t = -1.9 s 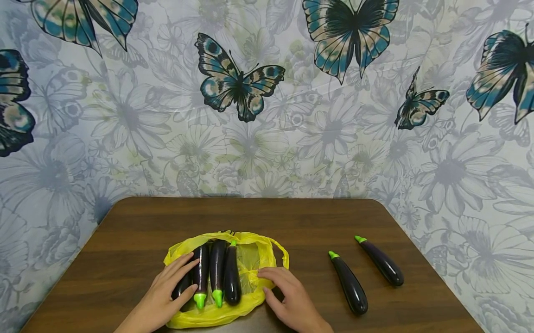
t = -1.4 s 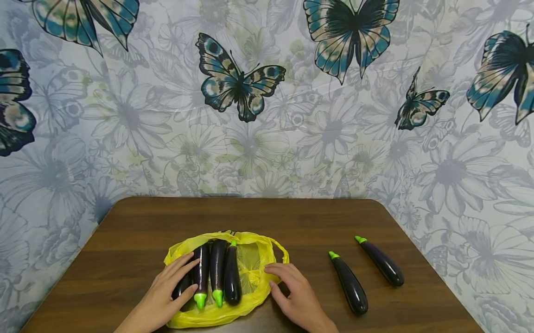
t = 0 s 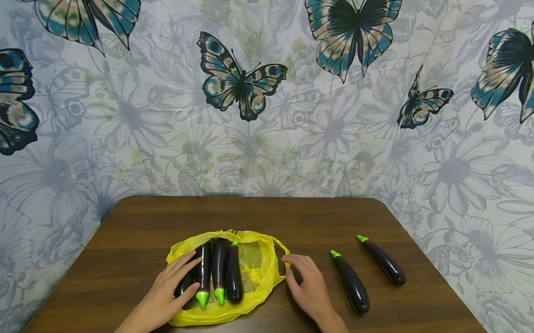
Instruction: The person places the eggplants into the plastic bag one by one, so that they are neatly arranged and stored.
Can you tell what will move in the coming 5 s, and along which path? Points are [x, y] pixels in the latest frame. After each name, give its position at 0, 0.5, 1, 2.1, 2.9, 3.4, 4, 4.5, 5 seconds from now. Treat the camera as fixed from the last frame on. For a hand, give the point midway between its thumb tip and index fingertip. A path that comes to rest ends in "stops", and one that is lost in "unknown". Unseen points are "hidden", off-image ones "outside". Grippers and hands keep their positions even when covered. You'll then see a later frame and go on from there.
right hand: [284, 267] [293, 263] [298, 262] [311, 262] [318, 257] [327, 257] [327, 258] stops

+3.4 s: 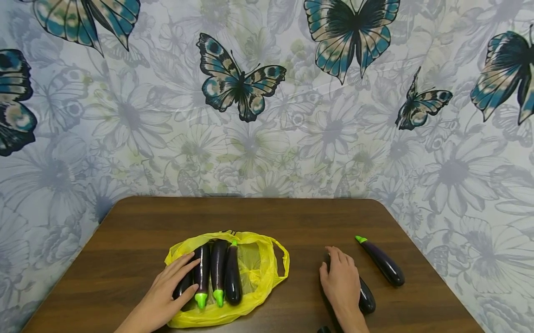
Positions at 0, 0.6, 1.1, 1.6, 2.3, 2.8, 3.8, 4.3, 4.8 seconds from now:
dark purple eggplant with green stem: [354, 283] [355, 282] [354, 282] [355, 283] [353, 283] [350, 282] [345, 278] [342, 277] [336, 276]

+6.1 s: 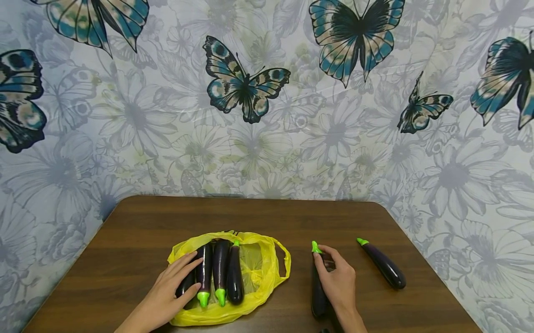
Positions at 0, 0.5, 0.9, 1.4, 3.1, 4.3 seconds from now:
dark purple eggplant with green stem: [319, 281] [315, 283] [313, 285] [307, 288] [294, 299] [294, 304]
right hand: [317, 254] [313, 254] [311, 254] [306, 254] [288, 268] [290, 289]

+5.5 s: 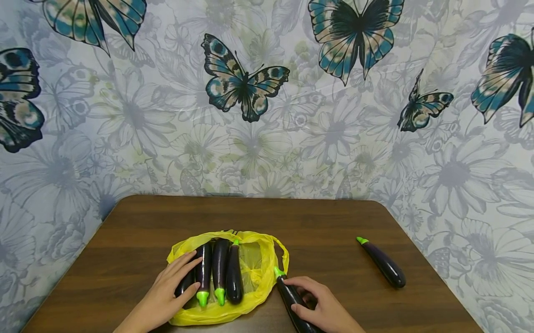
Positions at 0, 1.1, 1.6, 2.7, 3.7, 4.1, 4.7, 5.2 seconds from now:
dark purple eggplant with green stem: [293, 302] [291, 289] [282, 283] [264, 265] [248, 267] stops
right hand: [287, 294] [287, 277] [279, 272] [262, 254] [249, 259] [252, 266] [255, 279] [255, 282]

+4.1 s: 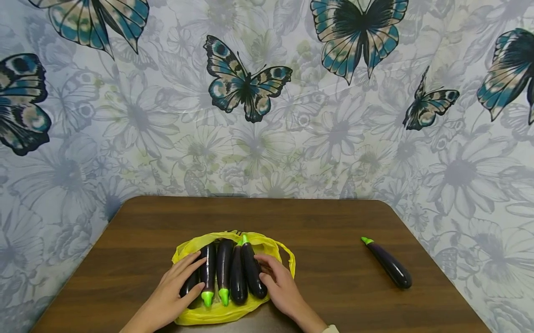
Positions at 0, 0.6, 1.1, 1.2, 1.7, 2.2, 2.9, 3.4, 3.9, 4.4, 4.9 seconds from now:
right hand: [256, 267] [259, 280] [259, 283] [260, 283] [270, 279] [285, 270] [300, 262] [308, 258] [313, 258] stops

